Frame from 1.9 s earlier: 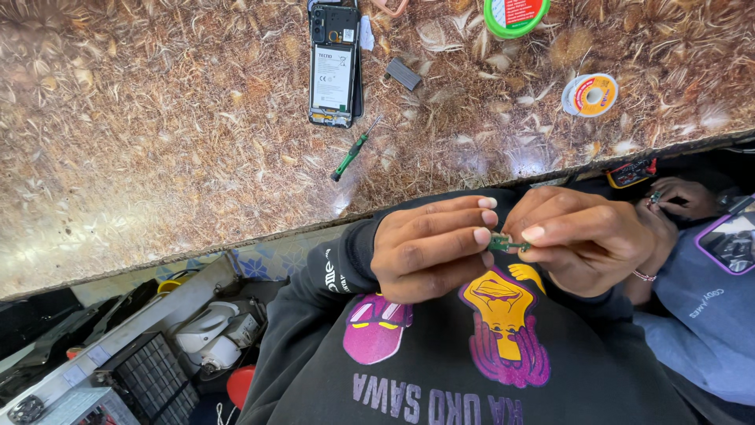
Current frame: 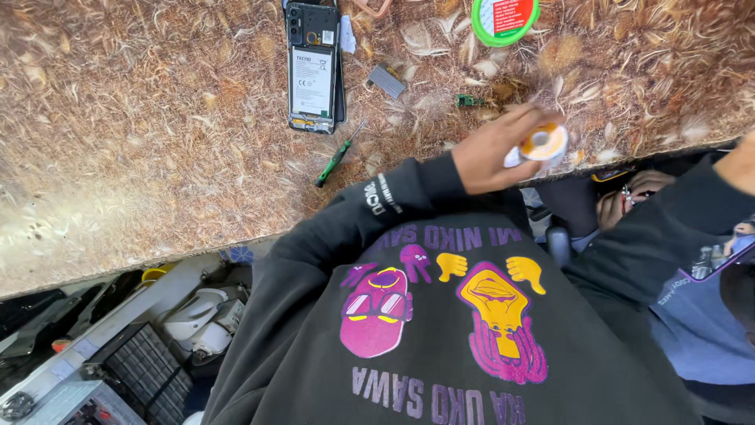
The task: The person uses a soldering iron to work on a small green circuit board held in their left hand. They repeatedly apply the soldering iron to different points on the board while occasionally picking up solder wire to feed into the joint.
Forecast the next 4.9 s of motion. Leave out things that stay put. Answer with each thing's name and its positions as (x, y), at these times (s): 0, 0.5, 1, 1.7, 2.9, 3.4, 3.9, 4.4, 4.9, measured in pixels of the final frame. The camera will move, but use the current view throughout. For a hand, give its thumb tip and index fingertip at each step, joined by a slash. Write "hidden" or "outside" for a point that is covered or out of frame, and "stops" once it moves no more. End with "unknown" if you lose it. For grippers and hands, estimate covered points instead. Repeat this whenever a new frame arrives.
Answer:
solder wire spool with orange label: (541, 142) (431, 133) (449, 130) (457, 114) (476, 162) (471, 168) hidden hidden hidden
soldering iron: hidden (616, 101) (595, 113) (581, 120) (545, 130) (572, 129) (548, 133) (576, 153) (545, 160)
left hand: (539, 158)/(557, 120) (453, 127)/(450, 128) (462, 119)/(457, 120) (472, 101)/(462, 106) (505, 161)/(503, 158) (499, 173)/(504, 168) (480, 155)/(478, 161) (454, 115)/(454, 113) (454, 114)/(454, 110)

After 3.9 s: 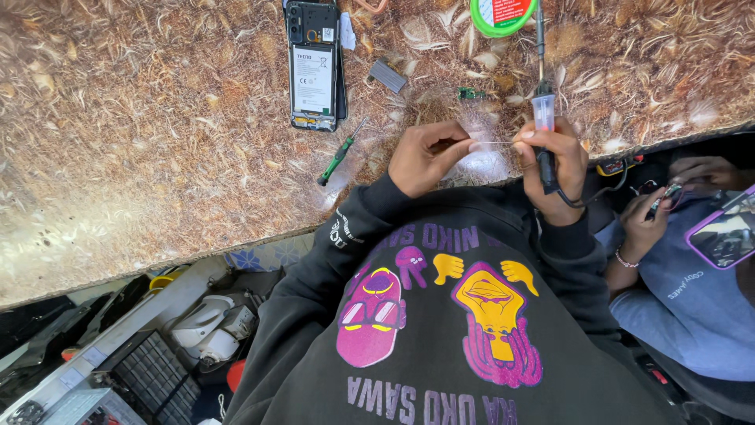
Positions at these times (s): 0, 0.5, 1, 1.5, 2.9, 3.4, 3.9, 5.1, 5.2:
soldering iron: (544, 113) (574, 133) (543, 143) (549, 135) (542, 134) (595, 122) (602, 120) (603, 136) (600, 140)
left hand: (476, 141)/(475, 148) (448, 104)/(448, 101) (448, 102)/(448, 99) (449, 102)/(449, 99) (454, 101)/(452, 98) (455, 105)/(457, 102) (455, 109)/(459, 105) stops
right hand: (519, 143)/(526, 137) (583, 152)/(586, 143) (553, 151)/(560, 147) (549, 152)/(567, 140) (549, 142)/(565, 137) (622, 122)/(618, 129) (630, 118)/(613, 126) (616, 145)/(624, 138) (610, 152)/(621, 145)

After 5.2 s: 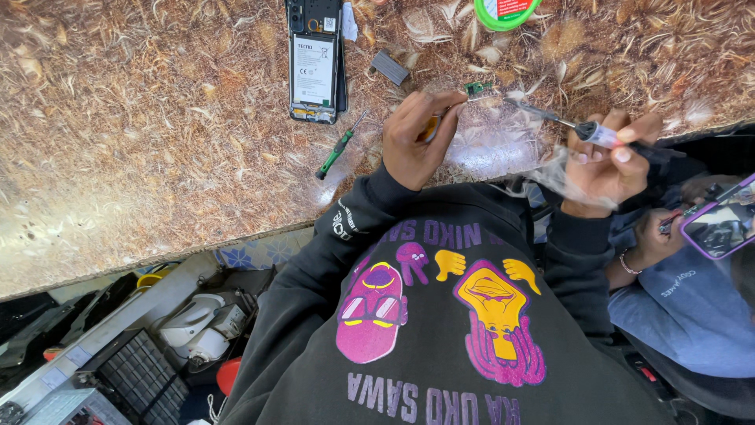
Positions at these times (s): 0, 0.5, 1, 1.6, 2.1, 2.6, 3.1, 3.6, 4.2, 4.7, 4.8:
small green circuit board: (475, 89) (475, 89) (475, 89) (475, 89) (475, 89) (475, 89) (475, 89) (475, 89) (477, 84) (486, 110) (491, 130)
solder wire spool with orange label: (429, 128) (426, 132) (428, 132) (427, 132) (430, 131) (432, 131) (414, 61) (418, 47) (422, 29) stops
soldering iron: (603, 137) (594, 141) (595, 142) (595, 142) (594, 141) (593, 142) (633, 139) (666, 139) (695, 136) (684, 154) (696, 180)
left hand: (462, 108)/(464, 100) (456, 117)/(460, 103) (458, 112)/(464, 104) (459, 112)/(463, 104) (459, 111)/(464, 104) (461, 112)/(465, 106) (446, 33)/(446, 26) outside (470, 89)/(462, 71) (479, 110)/(475, 106) (483, 132)/(473, 127)
right hand: (613, 149)/(623, 142) (596, 158)/(611, 151) (596, 158)/(613, 152) (597, 158)/(612, 153) (597, 157)/(611, 154) (597, 158)/(612, 154) (629, 155)/(650, 143) (661, 153)/(687, 139) (691, 155)/(712, 134) (688, 172)/(715, 160) (703, 198)/(728, 185)

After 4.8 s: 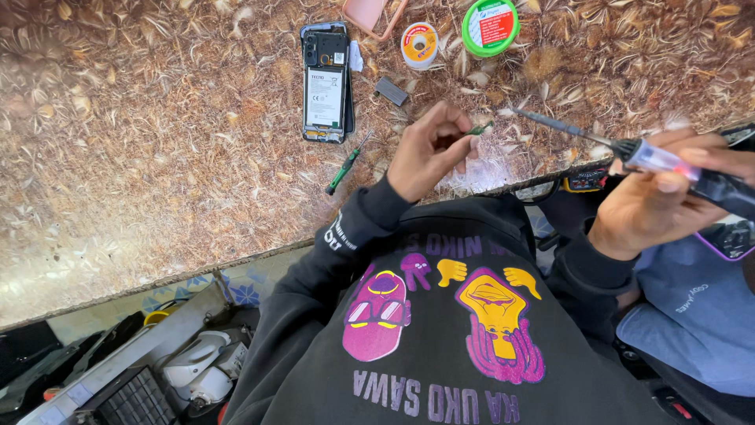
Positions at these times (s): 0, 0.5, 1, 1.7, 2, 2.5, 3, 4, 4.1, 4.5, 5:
small green circuit board: (478, 130) (467, 198) (469, 198) stops
soldering iron: (661, 162) (695, 247) (680, 255) (668, 254) (668, 251) (664, 254) (667, 251) (670, 256) stops
left hand: (474, 139)/(465, 135) (469, 216)/(463, 201) (473, 213)/(472, 201) (475, 211)/(472, 197) (476, 211)/(473, 195) stops
right hand: (668, 175)/(690, 165) (734, 268)/(696, 250) (724, 271)/(691, 261) (708, 276)/(676, 259) (704, 270)/(675, 256) (701, 275)/(672, 259) (701, 267)/(675, 257) (706, 280)/(677, 264) (707, 280)/(678, 264) (712, 287)/(676, 264) (712, 287)/(678, 266)

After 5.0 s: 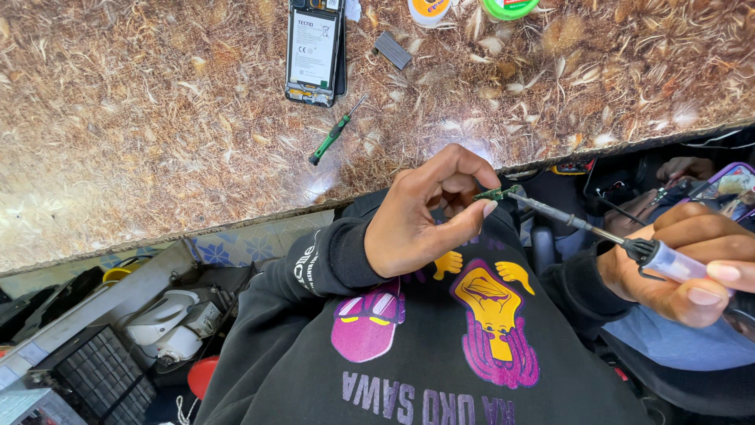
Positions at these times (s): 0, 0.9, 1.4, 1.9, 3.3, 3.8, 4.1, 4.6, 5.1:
right hand: (715, 298)/(676, 269) (711, 298)/(675, 269) (710, 296)/(671, 268) (712, 297)/(675, 267) (709, 294)/(672, 268) (704, 289)/(665, 265) (708, 290)/(669, 264) (709, 287)/(674, 263) (708, 283)/(676, 260)

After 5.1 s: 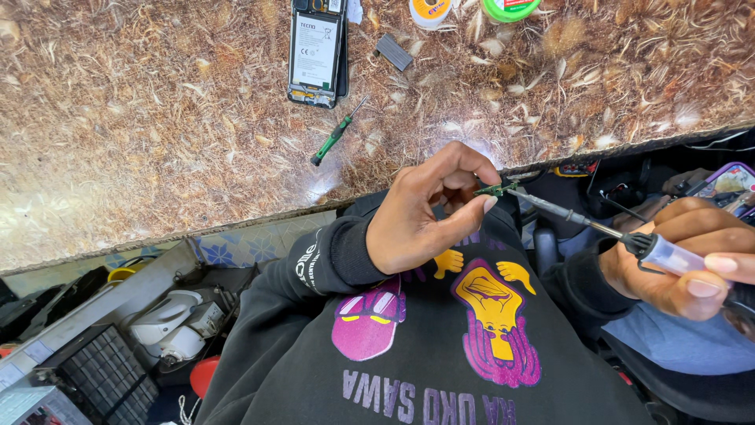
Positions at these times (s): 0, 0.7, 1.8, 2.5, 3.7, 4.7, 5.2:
small green circuit board: (495, 189) (495, 188) (488, 163) (490, 154) (468, 162) stops
soldering iron: (672, 256) (669, 256) (582, 176) (619, 176) (627, 210) stops
left hand: (492, 201)/(492, 186) (490, 200)/(488, 186) (479, 170)/(486, 151) (482, 162)/(480, 149) (462, 174)/(464, 159) (467, 176)/(468, 156) (467, 176)/(469, 156)
right hand: (711, 285)/(679, 262) (710, 283)/(677, 260) (599, 177)/(589, 182) (640, 178)/(621, 178) (670, 217)/(634, 214) (676, 214)/(649, 213) (677, 209)/(651, 208)

